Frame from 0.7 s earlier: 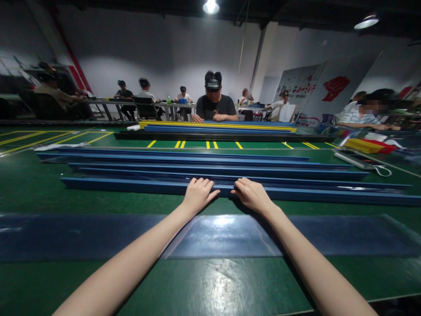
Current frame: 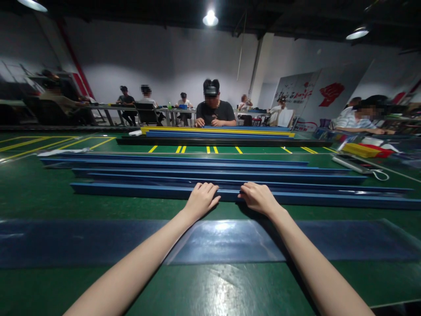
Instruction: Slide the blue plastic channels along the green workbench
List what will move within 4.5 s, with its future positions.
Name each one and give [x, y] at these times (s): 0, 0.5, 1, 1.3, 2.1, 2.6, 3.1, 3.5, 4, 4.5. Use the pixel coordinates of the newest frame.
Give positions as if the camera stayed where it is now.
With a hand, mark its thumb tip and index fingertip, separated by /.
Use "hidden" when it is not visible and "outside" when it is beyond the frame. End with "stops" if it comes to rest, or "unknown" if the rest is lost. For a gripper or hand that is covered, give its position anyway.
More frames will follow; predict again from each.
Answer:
long blue plastic channel: [256, 192] [267, 192] stops
right hand: [240, 193]/[244, 195] [251, 194]/[255, 197] [249, 195]/[253, 196] [247, 195]/[252, 195] [241, 196]/[244, 194] [243, 195]/[246, 194] stops

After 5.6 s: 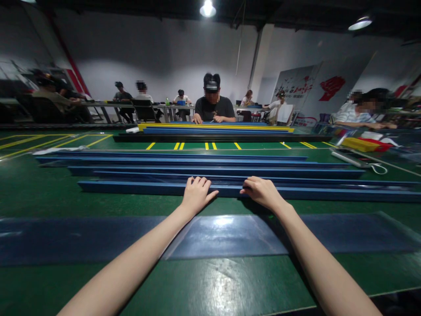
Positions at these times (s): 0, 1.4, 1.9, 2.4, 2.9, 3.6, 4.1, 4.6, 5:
long blue plastic channel: [264, 188] [277, 188] stops
right hand: [242, 189]/[247, 191] [250, 190]/[253, 191] [240, 194]/[239, 188] stops

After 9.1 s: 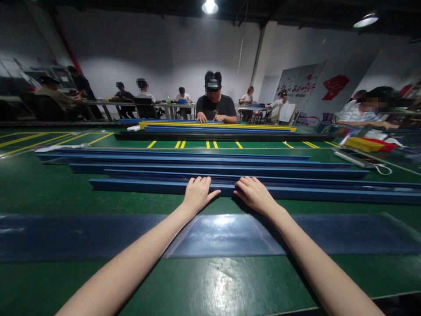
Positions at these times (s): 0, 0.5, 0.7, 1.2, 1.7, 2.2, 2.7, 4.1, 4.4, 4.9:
long blue plastic channel: [278, 188] [278, 188] [280, 189] [294, 190] [294, 189] [294, 190] [305, 191] [312, 189] [313, 190] [319, 190]
left hand: [220, 191]/[209, 186] [219, 191]/[210, 186] [219, 191]/[213, 185] [220, 192]/[214, 187] [220, 192]/[210, 188] [220, 192]/[211, 188] [220, 192]/[218, 186] [220, 191]/[212, 185] stops
right hand: [235, 191]/[238, 191] [236, 189]/[239, 189] [237, 189]/[240, 189] [251, 189]/[253, 191] [241, 189]/[248, 189] [232, 190]/[238, 190] [241, 190]/[247, 190] [237, 190]/[241, 190] [237, 189]/[240, 189] [242, 190]/[246, 191]

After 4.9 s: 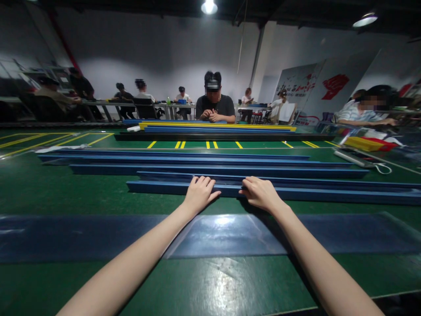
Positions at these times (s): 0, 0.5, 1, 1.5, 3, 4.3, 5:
right hand: [242, 190]/[246, 191] [240, 191]/[243, 192] [239, 192]/[237, 190] [239, 192]/[237, 189] [236, 193]/[234, 187] stops

